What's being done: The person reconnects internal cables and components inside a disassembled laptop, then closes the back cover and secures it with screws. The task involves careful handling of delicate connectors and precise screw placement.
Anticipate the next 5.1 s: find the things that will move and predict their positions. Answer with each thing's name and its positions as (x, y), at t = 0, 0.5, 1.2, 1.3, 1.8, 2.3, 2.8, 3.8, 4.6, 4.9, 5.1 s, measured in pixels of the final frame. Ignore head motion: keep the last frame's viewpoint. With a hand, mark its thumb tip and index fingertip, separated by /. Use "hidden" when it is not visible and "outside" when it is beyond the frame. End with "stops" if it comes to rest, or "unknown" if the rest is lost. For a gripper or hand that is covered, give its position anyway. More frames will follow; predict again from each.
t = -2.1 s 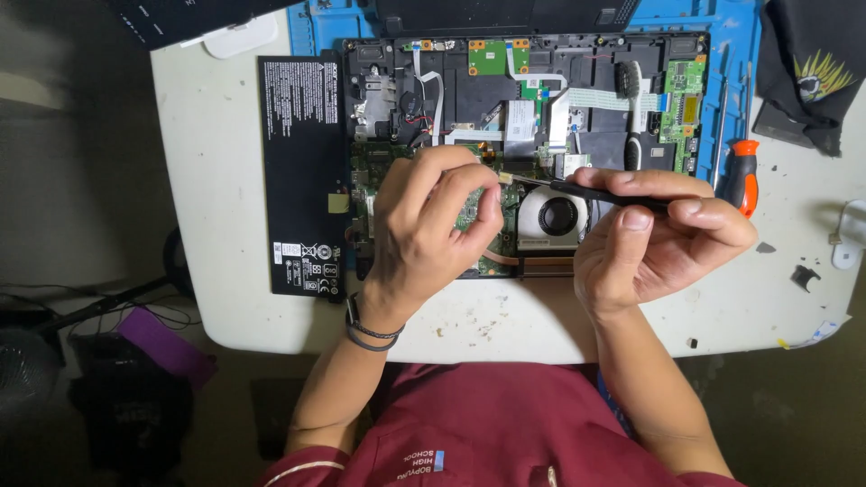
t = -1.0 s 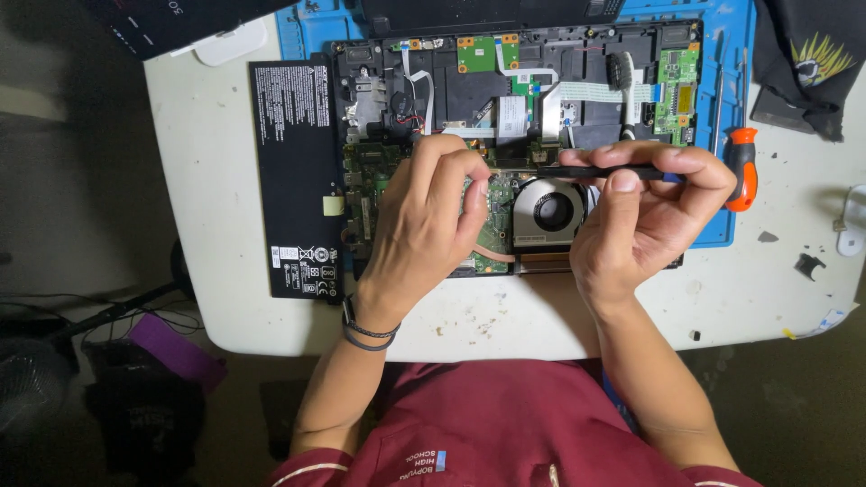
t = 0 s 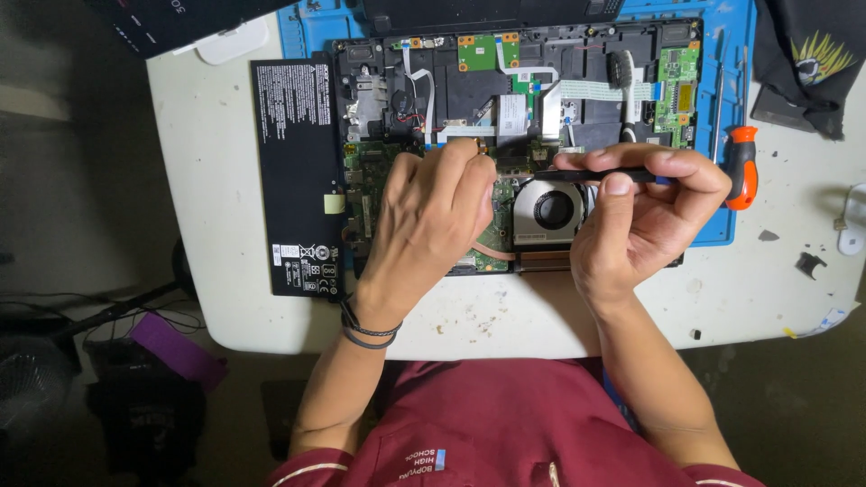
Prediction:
black precision screwdriver with blue cap: (567, 174) (563, 176) (555, 181) (556, 182) (559, 182) (556, 183) (619, 172) (641, 194) (771, 162) (786, 116) (786, 111)
left hand: (471, 174)/(481, 178) (464, 181)/(480, 182) (453, 168)/(470, 180) (456, 169)/(469, 183) (462, 179)/(468, 192) (469, 183)/(471, 195) (443, 186)/(446, 193) (463, 185)/(452, 185) (470, 195)/(460, 193) (474, 202)/(466, 206) (470, 198)/(463, 206)
right hand: (623, 174)/(659, 171) (618, 176)/(653, 173) (612, 182)/(646, 182) (613, 184)/(647, 184) (621, 182)/(650, 180) (606, 186)/(631, 185) (685, 172)/(734, 165) (725, 206)/(777, 202) (825, 190)/outside (836, 141)/(863, 148) (834, 132)/(862, 135)

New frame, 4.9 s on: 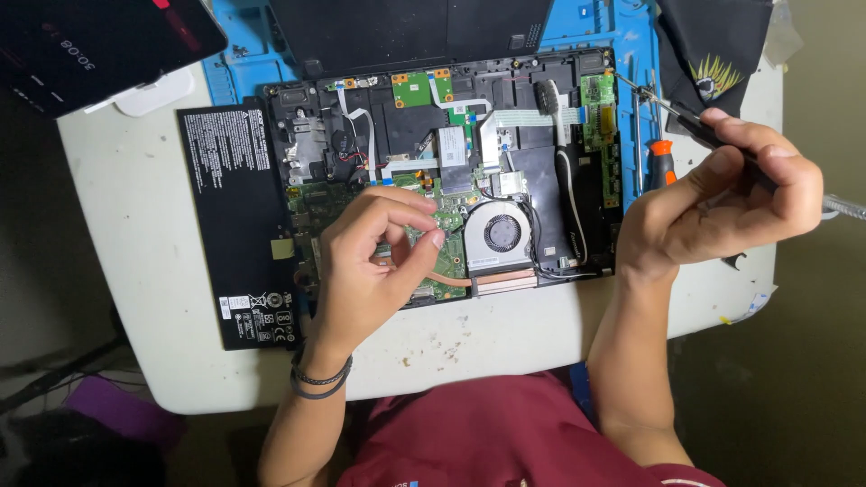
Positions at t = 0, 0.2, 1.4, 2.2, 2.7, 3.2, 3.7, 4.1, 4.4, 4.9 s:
black precision screwdriver with blue cap: (704, 134) (705, 129) (721, 76) (689, 94) (686, 91) (713, 103) (535, 144) (529, 147) (516, 150) (536, 145)
left hand: (434, 231)/(426, 237) (429, 229)/(423, 237) (430, 235)/(423, 241) (434, 244)/(426, 248) (359, 212)/(359, 204) (405, 226)/(411, 225) (393, 223)/(390, 226) (321, 210)/(311, 200) (305, 231)/(310, 226) (322, 247)/(277, 207)
right hand: (747, 153)/(770, 161) (745, 146)/(768, 148) (753, 59)/(827, 40) (719, 84)/(747, 69) (708, 100)/(735, 86) (742, 121)/(740, 124) (567, 163)/(600, 179) (548, 184)/(531, 159) (494, 173)/(475, 163) (332, 243)/(318, 239)

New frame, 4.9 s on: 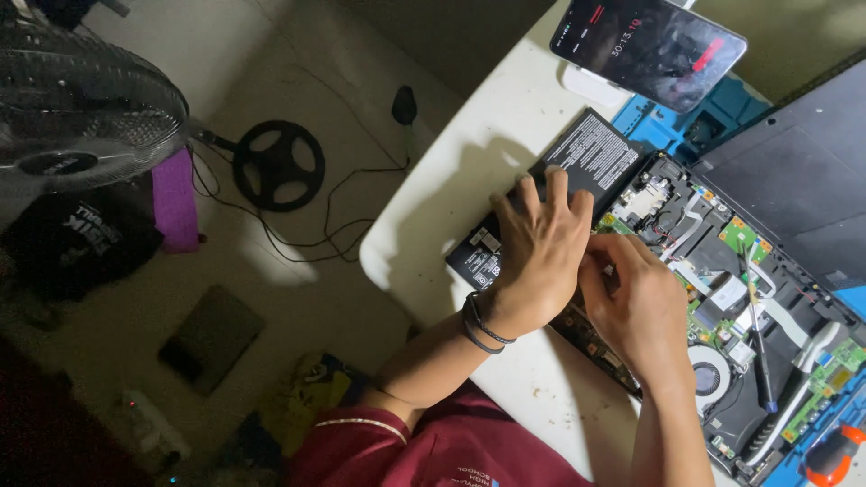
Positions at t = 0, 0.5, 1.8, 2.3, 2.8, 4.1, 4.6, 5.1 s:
black precision screwdriver with blue cap: (758, 338) (758, 338) (758, 338) (782, 302) (852, 355) (836, 349) (786, 319) (835, 331)
flat black laptop battery: (544, 198) (546, 203) (660, 197) (818, 255) (787, 252) (746, 250) (762, 258) (757, 257)
black and white toothbrush: (793, 386) (793, 386) (793, 386) (793, 386) outside outside outside outside
left hand: (563, 255)/(575, 207) (558, 241)/(568, 192) (600, 238)/(648, 231) (766, 243)/(798, 260) (804, 220)/(833, 238) (756, 241)/(787, 255) (664, 207)/(696, 191) (668, 220)/(690, 200)
right hand: (587, 262)/(580, 250) (590, 256)/(584, 248) (721, 272)/(716, 256) (776, 294)/(789, 314) (863, 348)/(853, 355) (812, 333)/(850, 338) (756, 303)/(793, 298) (765, 307)/(851, 309)

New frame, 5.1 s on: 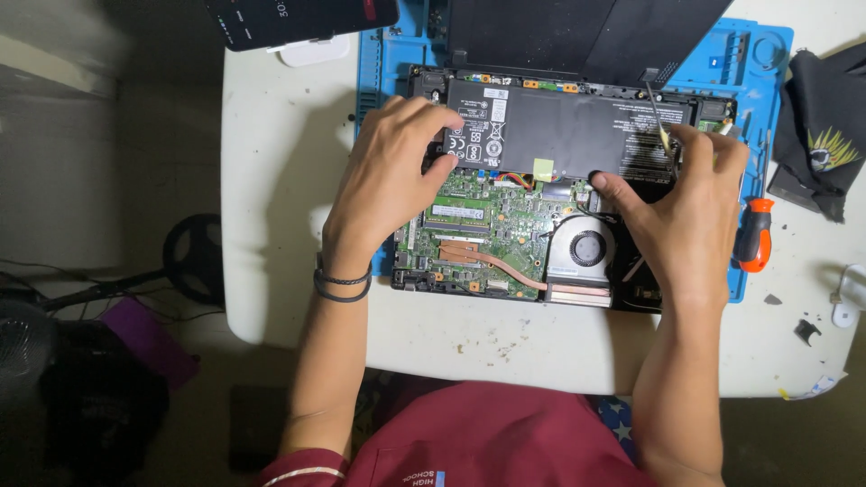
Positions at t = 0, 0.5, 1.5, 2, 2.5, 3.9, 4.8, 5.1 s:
black precision screwdriver with blue cap: (674, 160) (699, 153) (708, 148) (562, 172) (544, 175) (536, 174) (534, 184) (530, 182)
left hand: (454, 158)/(456, 129) (444, 146)/(453, 138) (450, 142)/(455, 135) (457, 147)/(465, 137) (440, 137)/(446, 130) (490, 181)/(493, 186) stops
right hand: (598, 178)/(677, 129) (623, 164)/(679, 126) (650, 147)/(684, 118) (526, 176)/(542, 152) (522, 175)/(532, 164) (517, 176)/(521, 165) (517, 191)/(515, 182) (523, 191)/(521, 183)

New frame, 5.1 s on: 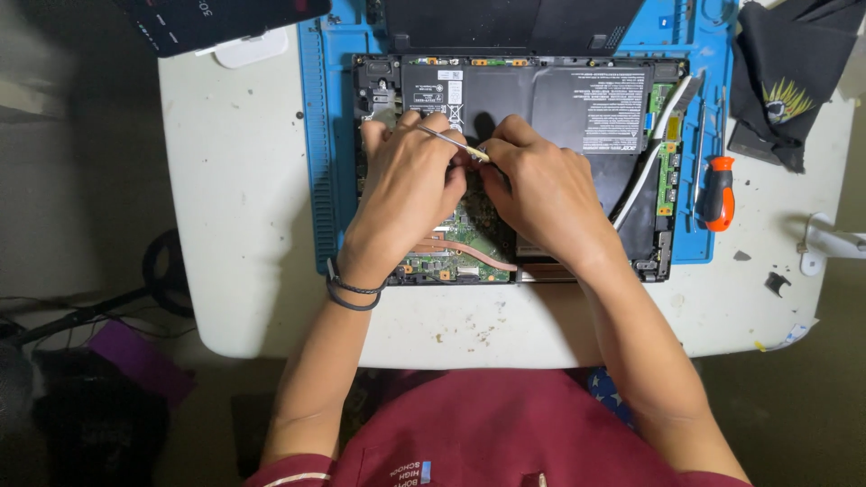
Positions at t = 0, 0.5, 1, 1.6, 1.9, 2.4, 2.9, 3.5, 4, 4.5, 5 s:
black precision screwdriver with blue cap: (498, 165) (500, 160) (552, 191) (602, 157) (594, 176) (648, 179) (644, 175) (580, 159) (467, 160) (395, 129) (395, 138)
left hand: (454, 171)/(461, 169) (454, 170)/(460, 165) (477, 174)/(482, 163) (505, 178)/(500, 166) (515, 148)/(516, 160) (466, 143)/(469, 139) (462, 141)/(466, 134) (354, 133)/(368, 96) (374, 156)/(382, 152) (379, 161)/(383, 158) (373, 162)/(375, 155)
right hand: (493, 175)/(489, 167) (494, 169)/(490, 161) (529, 190)/(525, 179) (642, 161)/(655, 149) (618, 192)/(638, 192) (703, 197)/(728, 185) (703, 190)/(724, 180) (629, 161)/(651, 155) (486, 159)/(518, 152) (402, 122)/(431, 58) (384, 152)/(425, 89)

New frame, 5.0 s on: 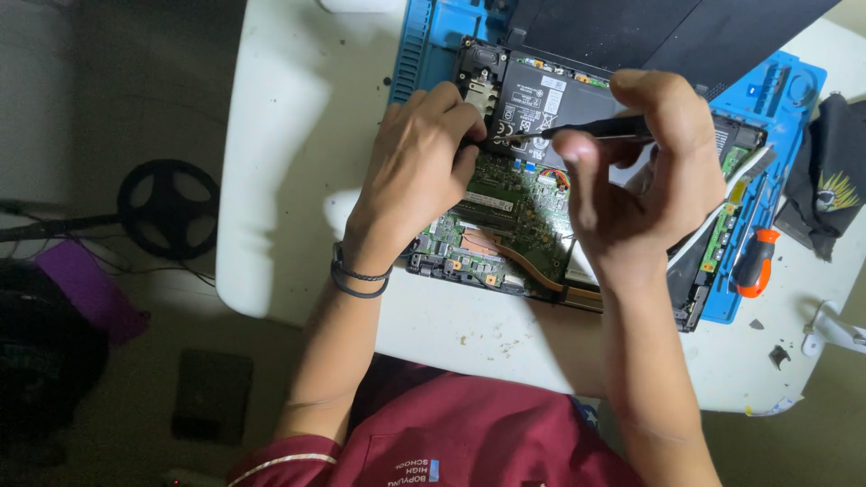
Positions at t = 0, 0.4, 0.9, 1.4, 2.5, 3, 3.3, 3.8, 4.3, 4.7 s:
black precision screwdriver with blue cap: (575, 131) (579, 137) (599, 145) (598, 157) (687, 209) (684, 212) (682, 214) (690, 225) (689, 232) (696, 230)
left hand: (465, 146)/(472, 139) (468, 146)/(476, 140) (468, 144)/(477, 133) (452, 132)/(479, 125) (597, 187)/(612, 188) (617, 205)/(614, 197) (611, 199)/(613, 196) (610, 207)/(615, 198) (610, 200)/(619, 203) (620, 210)/(621, 204)
right hand: (568, 143)/(620, 91) (603, 130)/(654, 70) (623, 154)/(658, 97) (609, 151)/(664, 120) (749, 223)/(791, 218) (757, 213)/(786, 206) (743, 222)/(781, 217) (745, 244)/(784, 252) (744, 258)/(783, 266) (750, 248)/(787, 250)

